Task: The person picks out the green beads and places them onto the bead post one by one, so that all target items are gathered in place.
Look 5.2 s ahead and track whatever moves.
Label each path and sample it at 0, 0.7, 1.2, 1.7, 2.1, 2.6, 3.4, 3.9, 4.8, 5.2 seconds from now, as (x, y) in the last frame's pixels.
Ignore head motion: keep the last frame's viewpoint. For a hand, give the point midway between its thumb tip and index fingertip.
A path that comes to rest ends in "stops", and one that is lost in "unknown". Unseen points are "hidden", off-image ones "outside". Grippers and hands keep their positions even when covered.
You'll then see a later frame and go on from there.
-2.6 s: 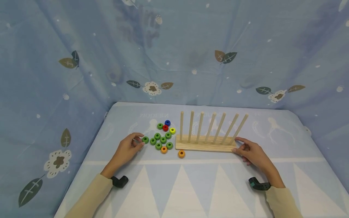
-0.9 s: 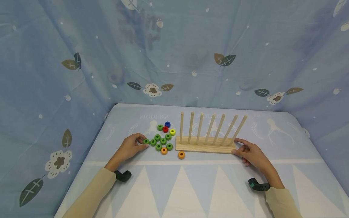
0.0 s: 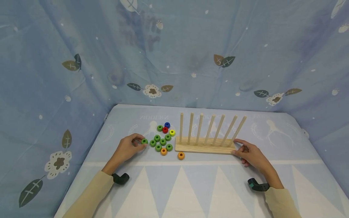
green wooden bead: (145, 142) (145, 140) (145, 139) (145, 139) (146, 139) (147, 138) (149, 134) (150, 133) (153, 131) (154, 130)
left hand: (143, 143) (144, 141) (144, 141) (144, 140) (145, 140) (147, 138) (148, 135) (150, 134) (153, 132) (154, 131)

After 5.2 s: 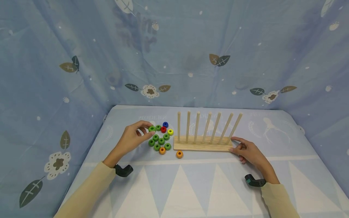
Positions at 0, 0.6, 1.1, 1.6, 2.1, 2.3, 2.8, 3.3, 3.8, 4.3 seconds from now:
green wooden bead: (152, 130) (155, 128) (157, 126) (159, 123) (162, 122) (163, 121) (166, 118) (169, 115) (172, 112) (174, 110)
left hand: (152, 130) (154, 129) (156, 127) (158, 124) (161, 123) (163, 122) (165, 119) (168, 116) (171, 113) (174, 112)

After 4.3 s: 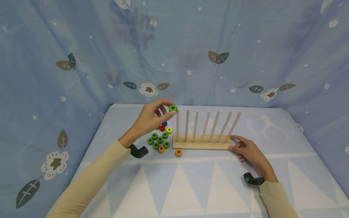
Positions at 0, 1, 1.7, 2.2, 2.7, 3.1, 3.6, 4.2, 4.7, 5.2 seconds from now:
green wooden bead: (173, 108) (178, 110) (177, 140) stops
left hand: (172, 110) (177, 111) (173, 113) (169, 118) (167, 121) (163, 123) (157, 127) (151, 131) (148, 135) (146, 137)

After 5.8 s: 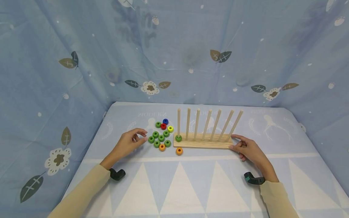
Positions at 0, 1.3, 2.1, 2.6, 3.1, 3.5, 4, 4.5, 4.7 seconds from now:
green wooden bead: (151, 140) (151, 140) (151, 139) (151, 140) (150, 137) (150, 135) (152, 132) (154, 130) (154, 130)
left hand: (145, 136) (149, 139) (151, 140) (151, 140) (150, 138) (150, 135) (152, 133) (153, 131) (153, 130)

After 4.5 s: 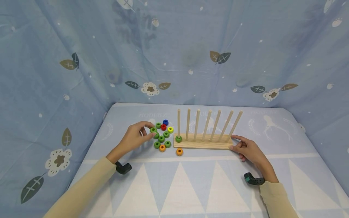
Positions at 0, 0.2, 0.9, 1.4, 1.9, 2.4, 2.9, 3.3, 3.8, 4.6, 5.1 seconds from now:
green wooden bead: (154, 131) (154, 130) (157, 128) (160, 126) (163, 121) (166, 116) (168, 113) (170, 111) (172, 109) (176, 108) (179, 108)
left hand: (153, 131) (154, 131) (157, 129) (160, 126) (162, 122) (165, 118) (168, 114) (169, 113) (172, 110) (176, 109) (178, 109)

